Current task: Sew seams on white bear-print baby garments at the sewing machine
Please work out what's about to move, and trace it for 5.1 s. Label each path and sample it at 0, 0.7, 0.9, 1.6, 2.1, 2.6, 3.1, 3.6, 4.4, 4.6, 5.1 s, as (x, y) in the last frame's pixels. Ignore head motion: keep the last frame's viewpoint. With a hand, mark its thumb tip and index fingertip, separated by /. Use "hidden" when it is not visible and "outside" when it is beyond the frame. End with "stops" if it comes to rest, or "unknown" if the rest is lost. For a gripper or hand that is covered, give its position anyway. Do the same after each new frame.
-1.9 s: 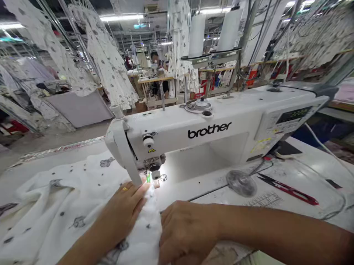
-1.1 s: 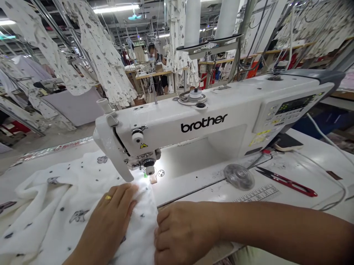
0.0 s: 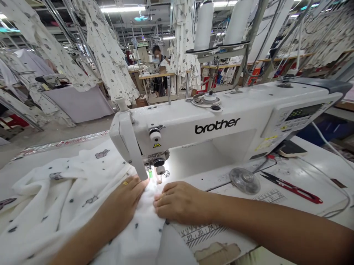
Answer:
white bear-print garment: (83, 200) (82, 201) (80, 203) (72, 207) (66, 209) (84, 199) (84, 201) (80, 202) (73, 202) (71, 200) (66, 203)
left hand: (139, 191)/(150, 185) (142, 193)/(152, 185) (138, 190)/(148, 180) (140, 195)/(148, 192) (143, 183)/(134, 200) (147, 197)/(150, 193) (141, 201)/(158, 194) (142, 204)/(158, 195) (142, 192)/(153, 183) (144, 192)/(154, 186) (125, 213)/(143, 190)
right hand: (160, 210)/(167, 216) (159, 195)/(159, 201) (159, 192)/(159, 199) (158, 189)/(157, 184) (159, 194)/(160, 194) (165, 197)/(160, 200) (166, 197)/(162, 200) (161, 199)/(153, 192) (162, 203)/(160, 198) (165, 218)/(165, 216) (166, 225)/(160, 222)

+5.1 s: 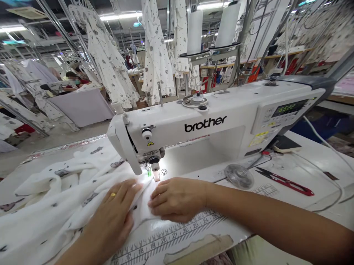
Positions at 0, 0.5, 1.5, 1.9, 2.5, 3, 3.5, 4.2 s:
white bear-print garment: (72, 197) (69, 203) (61, 196) (64, 196) (68, 194) (70, 190) (66, 194) (64, 193)
left hand: (126, 208)/(142, 187) (142, 207)/(149, 204) (139, 191)/(151, 182) (142, 192)/(150, 190) (151, 196)/(154, 197) (143, 194)/(153, 188) (137, 195)/(152, 184) (134, 186)/(148, 178)
right hand: (163, 218)/(158, 216) (164, 220)/(164, 218) (160, 214)/(156, 212) (161, 200)/(156, 199) (162, 203)/(165, 201) (157, 197)/(152, 184) (157, 195)/(152, 190) (154, 197)/(151, 173)

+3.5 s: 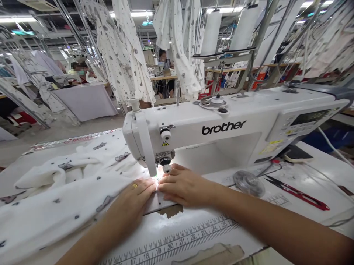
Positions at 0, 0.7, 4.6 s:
left hand: (143, 196)/(158, 186) (139, 187)/(153, 178) unknown
right hand: (164, 198)/(159, 192) (161, 199)/(158, 174) unknown

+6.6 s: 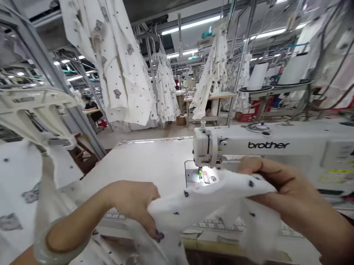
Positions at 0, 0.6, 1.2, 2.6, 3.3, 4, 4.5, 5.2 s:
long curved bear-print fabric piece: (205, 202) (162, 204) (172, 188) (180, 187) (178, 189) (177, 190) (177, 191) (177, 188)
left hand: (156, 240)/(159, 230) (142, 182)/(154, 181) (184, 178)/(190, 172) (192, 180)/(204, 180) (194, 180)/(202, 182) (199, 182)/(203, 185) (197, 177)/(201, 181) (190, 180)/(203, 180)

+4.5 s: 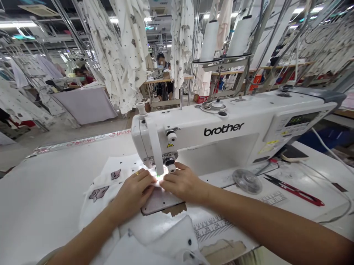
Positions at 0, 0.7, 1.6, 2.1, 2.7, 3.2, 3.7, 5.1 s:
long curved bear-print fabric piece: (119, 217) (122, 208) (113, 216) (96, 213) (101, 224) (108, 210) (109, 204) (114, 200)
left hand: (151, 182)/(155, 185) (143, 186)/(159, 181) (130, 171)/(142, 166) (133, 225)/(136, 213) (142, 212)/(146, 209) (151, 190)/(154, 186) (146, 193)/(161, 183) (144, 184)/(159, 181)
right hand: (164, 181)/(165, 185) (167, 193)/(164, 184) (163, 208)/(161, 198) (160, 218)/(157, 213) (173, 252)/(173, 235) (167, 208)/(162, 200) (165, 194)/(167, 190) (167, 194)/(165, 184)

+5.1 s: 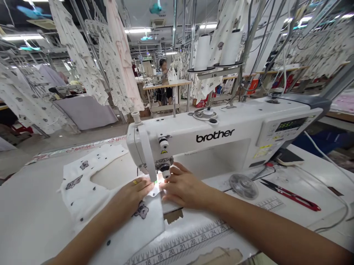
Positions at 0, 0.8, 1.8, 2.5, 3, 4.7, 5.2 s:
long curved bear-print fabric piece: (111, 206) (110, 203) (125, 237) (126, 234) (122, 246) (143, 219) (143, 219)
left hand: (141, 190)/(156, 187) (136, 189)/(157, 181) outside/(133, 255) (154, 229)/(156, 194) (157, 232)/(155, 197) unknown
right hand: (163, 200)/(161, 190) (162, 200)/(165, 193) (157, 243)/(149, 227) (161, 219)/(161, 210) (162, 218)/(158, 211) outside/(106, 257) outside/(123, 242)

